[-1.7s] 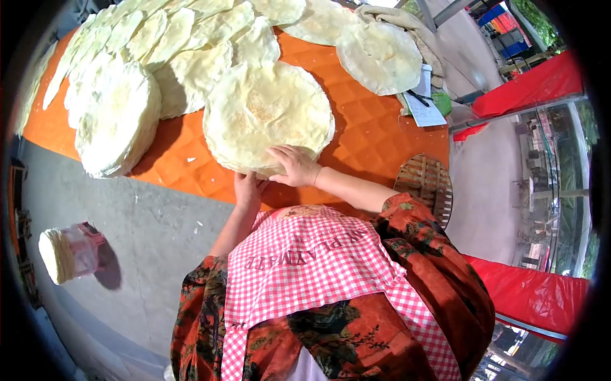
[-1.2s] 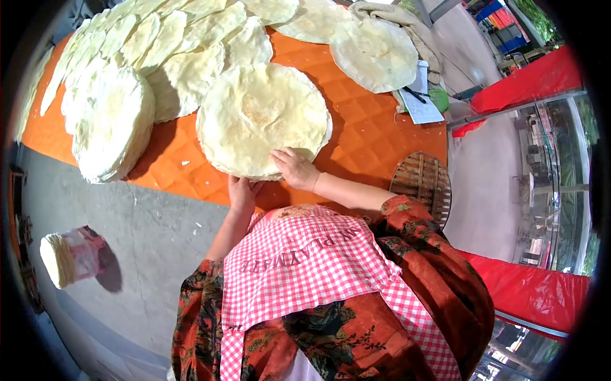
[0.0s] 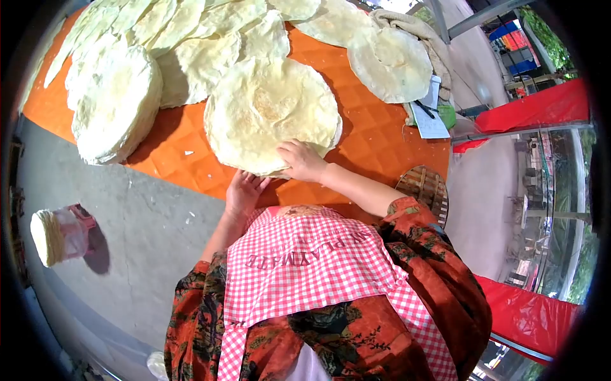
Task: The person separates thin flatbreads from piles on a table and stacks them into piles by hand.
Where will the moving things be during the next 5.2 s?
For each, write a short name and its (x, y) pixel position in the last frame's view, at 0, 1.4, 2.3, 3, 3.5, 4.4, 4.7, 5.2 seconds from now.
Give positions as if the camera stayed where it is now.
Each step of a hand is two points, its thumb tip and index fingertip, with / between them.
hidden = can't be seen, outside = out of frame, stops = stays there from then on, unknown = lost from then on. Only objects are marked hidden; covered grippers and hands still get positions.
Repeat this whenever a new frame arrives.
stack of thin flatbreads: (273, 119) (269, 127) (271, 126) (272, 126) (271, 127) (274, 119) (244, 73) (266, 133)
thin flatbread with browned centre: (272, 114) (268, 92) (274, 123) (276, 125) (277, 124) (278, 116) hidden hidden
left hand: (243, 170)/(252, 159) (260, 170)/(262, 165) (247, 175)/(248, 169) (247, 177)/(248, 170) (250, 175)/(252, 166) (244, 154)/(246, 148) (119, 83)/(173, 63) (205, 156)/(207, 156)
right hand: (281, 167)/(279, 152) (281, 144)/(279, 143) (343, 131)/(346, 136) (333, 133)/(339, 139) (311, 113)/(312, 108) (320, 165)/(324, 137) (319, 99)/(326, 84) (325, 122)/(322, 123)

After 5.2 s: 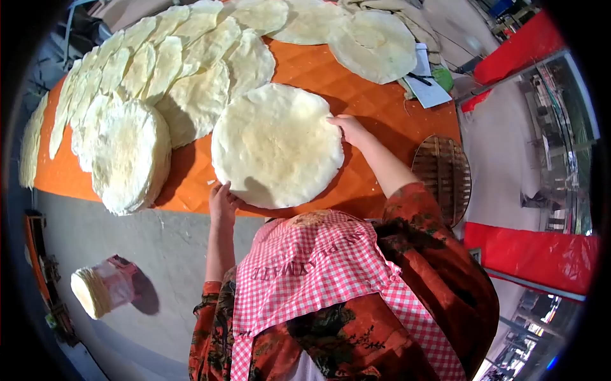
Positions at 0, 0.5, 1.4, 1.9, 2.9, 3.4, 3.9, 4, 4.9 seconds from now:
stack of thin flatbreads: (277, 146) (278, 144) (121, 155) (127, 155) stops
thin round pale flatbread: (307, 21) (307, 21) (307, 21) (307, 21) outside (182, 9) (208, 43) (223, 24) (288, 14)
left hand: (226, 182)/(229, 181) (234, 173)/(238, 167) (99, 202)/(98, 199) (110, 211)/(108, 209) (223, 146)/(222, 140) (220, 145)/(219, 139) (223, 147)/(222, 141) stops
right hand: (327, 121)/(325, 122) (336, 128)/(323, 125) (144, 134)/(145, 118) (157, 137)/(162, 122) outside outside (227, 17)/(230, 14) (246, 3)/outside (310, 35)/(316, 36)

